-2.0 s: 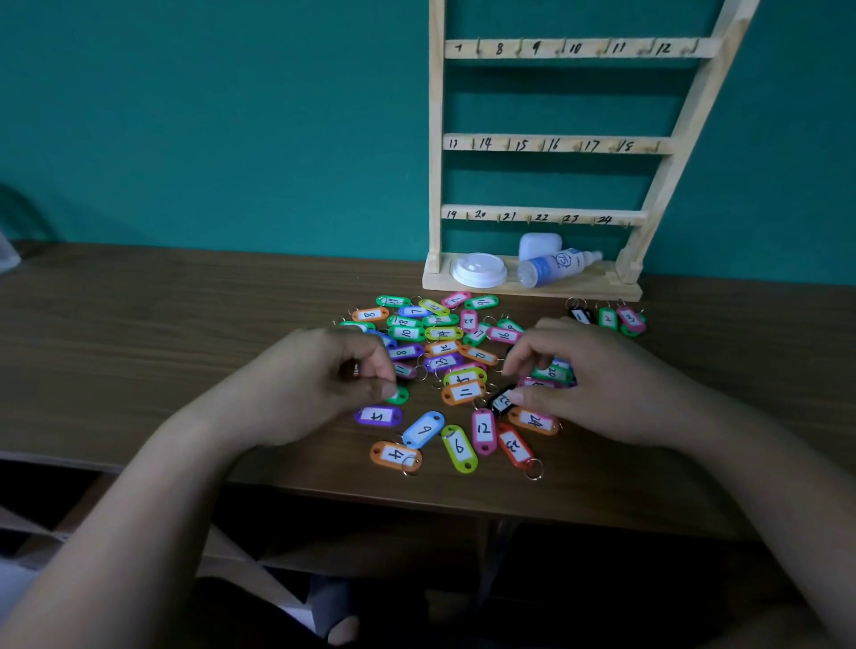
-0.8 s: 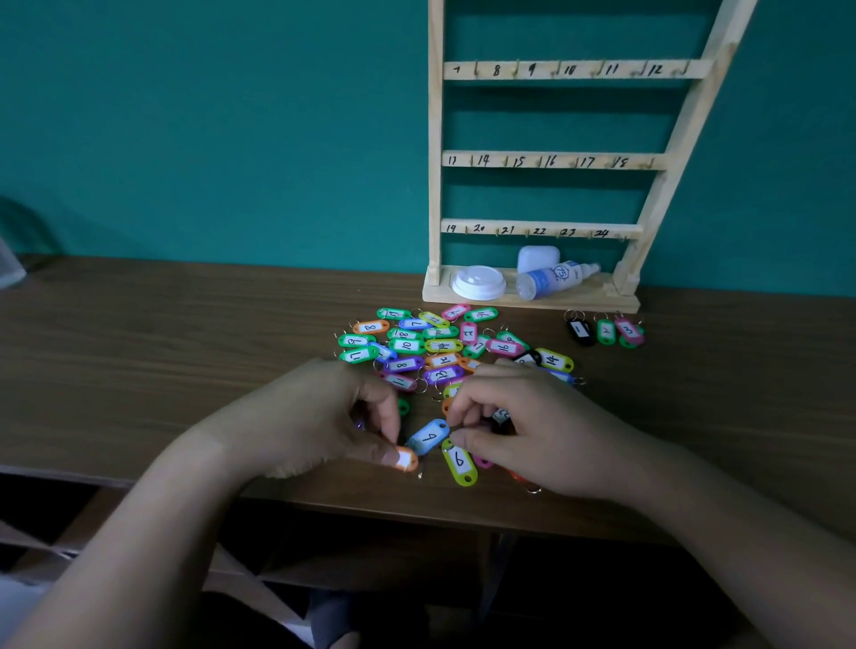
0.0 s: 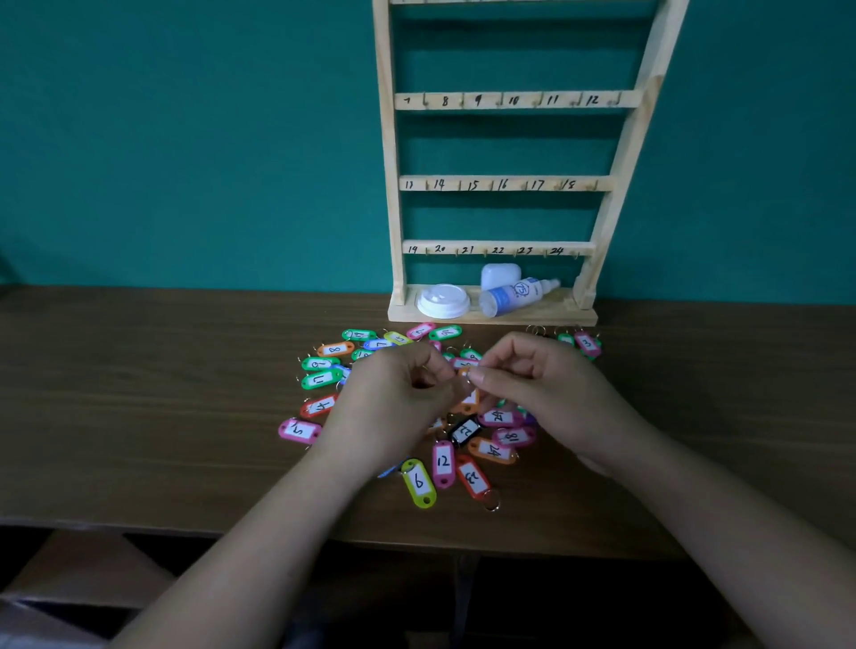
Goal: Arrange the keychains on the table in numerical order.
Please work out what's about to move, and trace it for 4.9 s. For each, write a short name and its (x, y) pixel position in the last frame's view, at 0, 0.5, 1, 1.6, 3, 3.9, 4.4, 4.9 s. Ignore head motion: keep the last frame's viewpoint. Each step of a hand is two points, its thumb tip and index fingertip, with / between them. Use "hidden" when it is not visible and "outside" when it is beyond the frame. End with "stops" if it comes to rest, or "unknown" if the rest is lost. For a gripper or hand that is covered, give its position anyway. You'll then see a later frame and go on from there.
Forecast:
orange key tag 4: (463, 389) (585, 351) (617, 344) hidden (614, 346) stops
left hand: (464, 384)/(449, 393) (509, 385)/(507, 395) (496, 390)/(496, 393) (429, 371)/(442, 367) (481, 429)/(502, 403) (514, 435)/(518, 412) (504, 430)/(507, 398) (497, 433)/(514, 397)
right hand: (476, 379)/(480, 377) (587, 344)/(586, 331) (617, 332)/(627, 332) (547, 354)/(541, 345) (517, 396)/(507, 373) (516, 390)/(517, 374) (534, 378)/(522, 369) (520, 389)/(514, 381)

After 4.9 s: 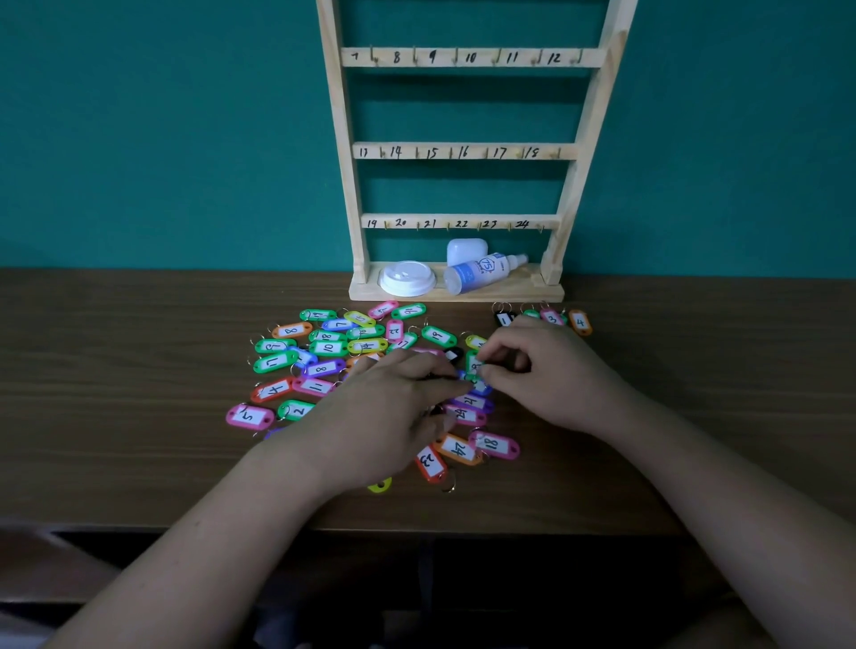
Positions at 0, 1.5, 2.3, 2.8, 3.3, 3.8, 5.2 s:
left hand: (455, 413)/(474, 376) (386, 377)/(420, 337) (265, 342)/(294, 320) (288, 375)/(298, 353) (336, 392)/(348, 376) (339, 385)/(352, 375) (278, 379)/(284, 367)
right hand: (481, 367)/(475, 359) (475, 352)/(443, 336) (406, 351)/(377, 350) (381, 390)/(369, 390) (399, 392)/(381, 397) (421, 365)/(409, 364) (345, 419)/(343, 416)

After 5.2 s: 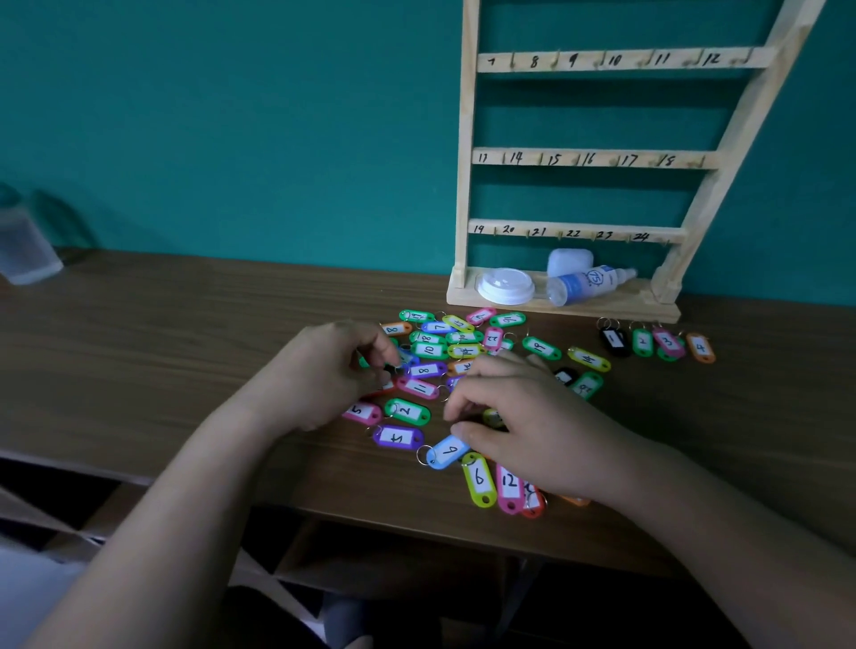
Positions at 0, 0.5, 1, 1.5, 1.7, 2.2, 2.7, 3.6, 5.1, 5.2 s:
green key tag 2: (407, 412) (410, 410) (461, 387) (643, 332) (645, 338) (641, 343) stops
left hand: (386, 377)/(393, 366) (400, 415)/(396, 391) (450, 387)/(448, 372) (479, 369)/(476, 358) (462, 358)/(464, 354) (433, 342)/(438, 342) (445, 348)/(470, 322) (356, 315)/(377, 306) (384, 358)/(363, 324) (378, 363)/(357, 323)
right hand: (454, 424)/(453, 421) (448, 418)/(446, 414) (470, 385)/(466, 382) (651, 323)/(654, 318) (656, 327)/(659, 321) (640, 327)/(644, 321) (528, 348)/(496, 340) (532, 343)/(512, 336) (525, 353)/(510, 347) (524, 354)/(510, 347)

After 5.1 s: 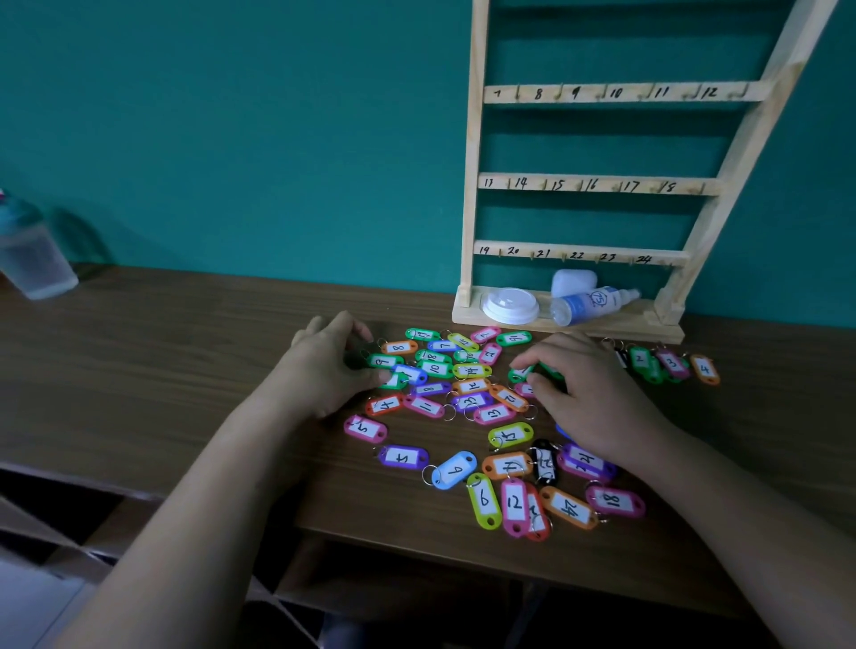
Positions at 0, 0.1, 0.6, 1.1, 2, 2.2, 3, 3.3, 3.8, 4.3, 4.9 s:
pink key tag 5: (365, 428) (365, 428) (365, 428) (365, 428) (378, 414) (410, 394) (468, 392) (472, 387) (480, 384) (498, 380) (708, 357)
red key tag 4: (384, 404) (384, 404) (384, 404) (384, 404) (384, 404) (384, 404) (384, 404) (387, 406) (392, 402) (395, 403) (542, 358)
left hand: (390, 376)/(370, 342) (384, 381)/(364, 341) (421, 379)/(407, 365) (395, 353)/(382, 344) (379, 417)/(367, 404) (412, 397)/(396, 388) (383, 374)/(373, 372) (391, 397)/(377, 385) (379, 399)/(370, 390) (380, 384)/(383, 373) (520, 340)/(513, 314)
right hand: (530, 373)/(515, 367) (529, 374)/(515, 367) (528, 377)/(512, 369) (516, 382)/(498, 374) (508, 386)/(493, 379) (492, 395)/(479, 382) (480, 405)/(481, 399) (486, 401)/(485, 392) (493, 398)/(492, 386) (507, 392)/(508, 381) (717, 360)/(720, 354)

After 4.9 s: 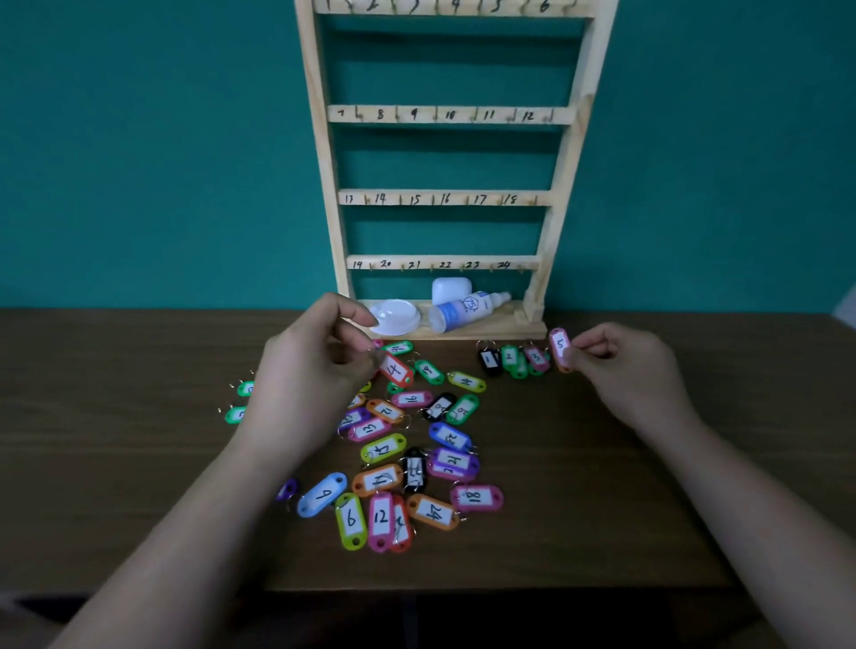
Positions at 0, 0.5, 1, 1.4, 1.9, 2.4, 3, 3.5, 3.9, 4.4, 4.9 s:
pink key tag 5: (560, 349) (586, 355) hidden hidden hidden (578, 360) stops
red key tag 4: (395, 369) (479, 375) (490, 383) (543, 351) (563, 359) (555, 361) stops
purple key tag 5: hidden hidden hidden hidden hidden hidden (274, 492) (319, 445) (355, 423) (400, 398) (420, 392)
light blue key tag 6: (322, 494) (322, 494) (322, 494) (322, 494) (322, 494) (322, 494) (322, 494) (322, 494) (322, 494) (328, 489) (306, 449)
left hand: (380, 353)/(368, 328) (464, 359)/(453, 327) (473, 363)/(464, 334) (443, 370)/(439, 352) (381, 379)/(372, 364) (306, 433)/(302, 418) (265, 501)/(266, 470) (309, 447)/(297, 436) (317, 458)/(303, 426) (309, 507)/(303, 476) (311, 439)/(295, 436)
right hand: (567, 351)/(569, 345) (596, 355)/(598, 351) (499, 380)/(490, 376) (549, 347)/(549, 339) (569, 351)/(570, 343) (440, 380)/(434, 377) (332, 429)/(328, 430) (313, 432)/(308, 414) (363, 413)/(355, 398) (408, 390)/(411, 375) (426, 382)/(424, 367)

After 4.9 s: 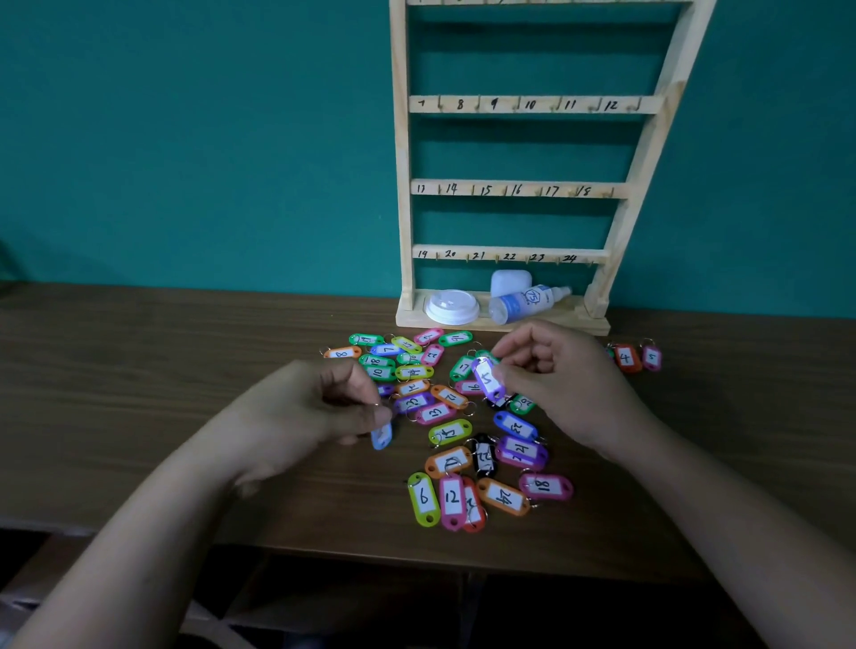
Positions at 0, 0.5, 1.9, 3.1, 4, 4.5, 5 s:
purple key tag 5: (490, 380) (597, 351) hidden hidden (677, 366) stops
light blue key tag 6: (381, 428) (472, 408) (584, 391) hidden (707, 370) stops
yellow key tag 6: (424, 499) (424, 499) (424, 499) (424, 499) (438, 484) (441, 468) (463, 424)
left hand: (389, 418)/(374, 414) (482, 383)/(465, 376) (573, 368)/(561, 364) (462, 457)/(455, 433) (419, 465)/(415, 459) (418, 463)/(420, 458) (458, 412)/(458, 411)
right hand: (496, 371)/(496, 356) (603, 347)/(606, 335) (584, 387)/(580, 372) (621, 363)/(619, 354) (500, 426)/(494, 419) (475, 447)/(476, 436) (472, 431)/(470, 418)

